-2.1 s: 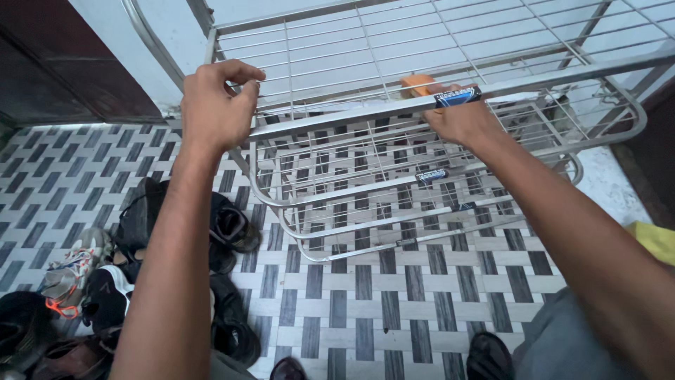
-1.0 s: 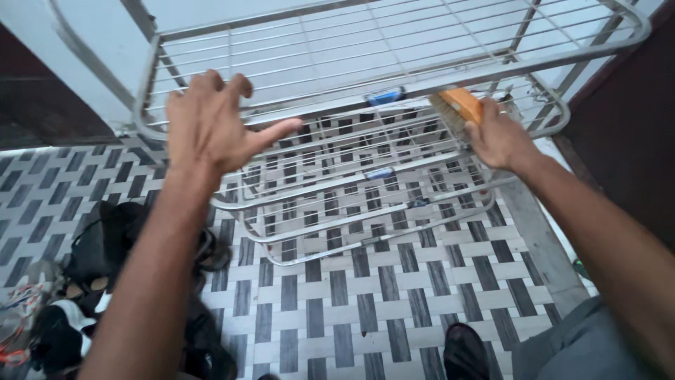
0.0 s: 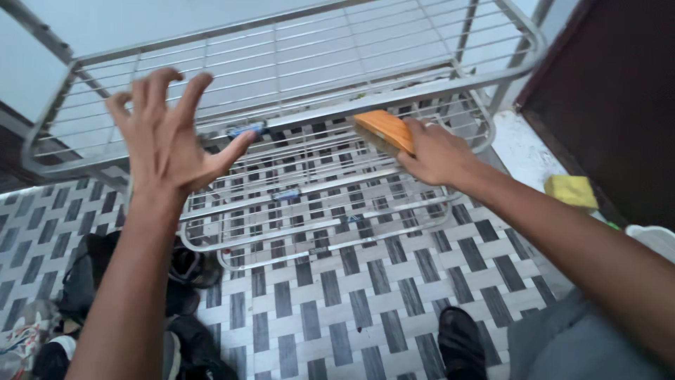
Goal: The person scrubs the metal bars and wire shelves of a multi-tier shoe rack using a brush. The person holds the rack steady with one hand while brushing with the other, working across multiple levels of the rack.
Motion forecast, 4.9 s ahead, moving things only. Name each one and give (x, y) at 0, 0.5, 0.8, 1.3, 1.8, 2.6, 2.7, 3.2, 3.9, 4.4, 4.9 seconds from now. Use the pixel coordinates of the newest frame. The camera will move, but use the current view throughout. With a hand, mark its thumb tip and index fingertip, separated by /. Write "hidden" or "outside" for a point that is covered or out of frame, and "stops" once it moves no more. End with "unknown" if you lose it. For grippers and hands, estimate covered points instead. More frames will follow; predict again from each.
orange scrub brush: (384, 132) (392, 114) (461, 65) (436, 96) (422, 90) (412, 95) (411, 94) (420, 61) (400, 75) (376, 78) (425, 66)
left hand: (248, 140)/(204, 90) (300, 97)/(265, 102) (306, 96)/(264, 111) (305, 99)/(273, 103) (299, 99)/(269, 99) (296, 107)/(265, 110) (296, 109)/(266, 112) (297, 106)/(273, 112) (301, 92)/(283, 104) (301, 94)/(287, 107) (305, 91)/(286, 98)
right hand: (402, 155)/(412, 121) (409, 121)/(419, 123) (467, 89)/(484, 47) (431, 113)/(449, 116) (427, 106)/(433, 104) (416, 116)/(424, 90) (416, 117)/(423, 89) (422, 70)/(429, 44) (402, 90)/(414, 58) (384, 88)/(387, 70) (419, 77)/(427, 45)

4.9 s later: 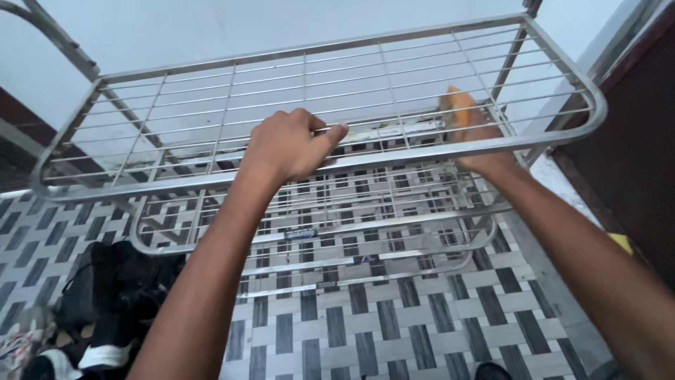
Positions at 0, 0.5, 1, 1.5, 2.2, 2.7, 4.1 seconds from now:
orange scrub brush: (459, 112) (397, 118) (446, 107) (415, 120) (446, 122) (457, 124) (461, 115)
right hand: (452, 122)/(461, 92) (404, 129)/(404, 102) (443, 114)/(440, 96) (425, 126)/(435, 101) (444, 144)/(451, 106) (467, 140)/(470, 117) (454, 141)/(470, 110)

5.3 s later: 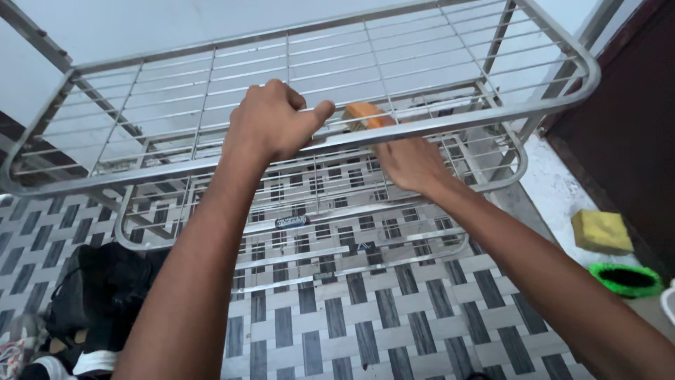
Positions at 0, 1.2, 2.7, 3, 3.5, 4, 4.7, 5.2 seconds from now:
orange scrub brush: (369, 118) (428, 119) (458, 99) (387, 116) (366, 159) (492, 121) (366, 172) (487, 149)
left hand: (326, 111)/(297, 131) (324, 126)/(304, 114) (268, 111)/(239, 90) (271, 111)/(242, 89) (266, 111)/(245, 83) (266, 109)/(245, 86) stops
right hand: (380, 139)/(384, 114) (430, 140)/(441, 110) (451, 125)/(465, 95) (383, 139)/(396, 120) (372, 169)/(380, 148) (493, 137)/(511, 111) (384, 192)/(388, 162) (490, 170)/(513, 136)

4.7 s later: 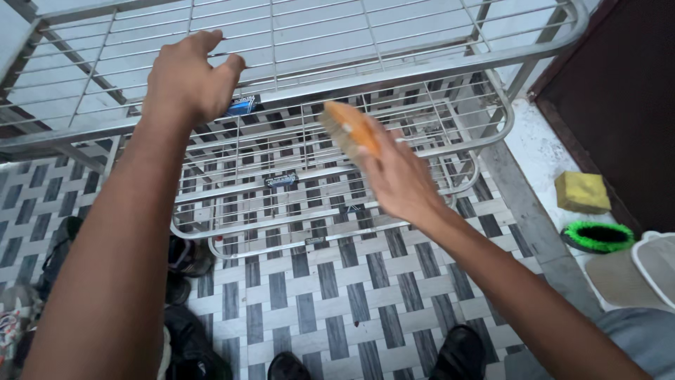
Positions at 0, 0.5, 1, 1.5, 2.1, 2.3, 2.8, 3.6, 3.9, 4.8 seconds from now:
orange scrub brush: (351, 131) (479, 107) (421, 167) (465, 143) (418, 143) (457, 119) (416, 128) (458, 129) (482, 135) (449, 147)
right hand: (369, 152)/(375, 120) (480, 129)/(507, 92) (451, 195)/(442, 160) (480, 156)/(463, 164) (436, 150)/(418, 156) (474, 129)/(461, 131) (433, 136)/(415, 147) (478, 139)/(463, 149) (494, 152)/(479, 155) (469, 154)/(451, 164)

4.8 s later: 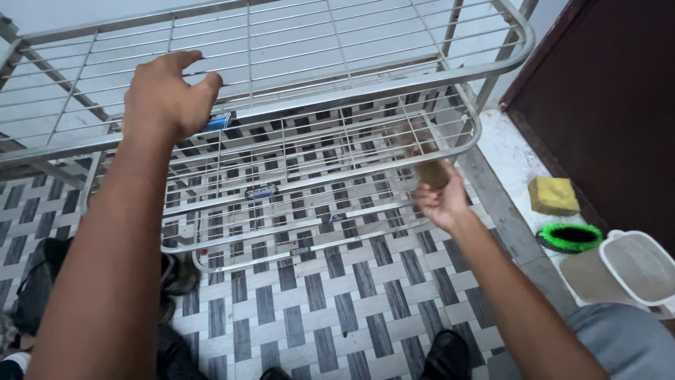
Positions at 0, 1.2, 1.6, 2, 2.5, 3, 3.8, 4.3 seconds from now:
orange scrub brush: (423, 155) (425, 183) (406, 191) (424, 175) (370, 221) (432, 148) (418, 147) (448, 128)
right hand: (442, 161)/(425, 172) (445, 188)/(429, 199) (425, 194)/(412, 206) (438, 184)/(424, 195) (395, 208)/(383, 226) (432, 151)/(446, 133) (423, 158)/(431, 135) (464, 141)/(469, 114)

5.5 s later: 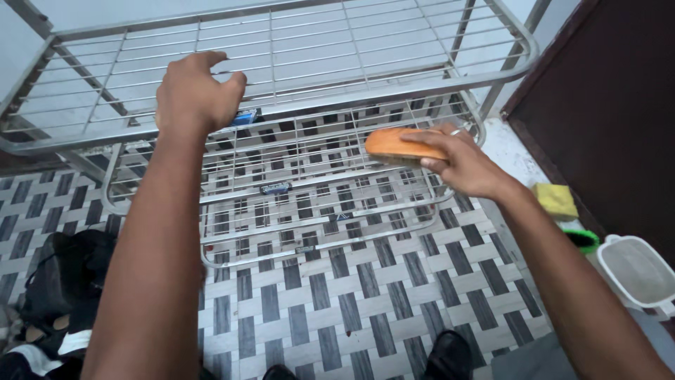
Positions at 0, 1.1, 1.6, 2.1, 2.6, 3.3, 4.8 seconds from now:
orange scrub brush: (406, 147) (442, 129) (458, 128) (441, 153) (453, 132) (465, 118) (403, 117)
right hand: (422, 160)/(404, 133) (461, 130)/(453, 116) (481, 119)/(471, 112) (447, 152)/(445, 136) (464, 128)/(465, 114) (491, 112)/(484, 107) (417, 133)/(417, 109)

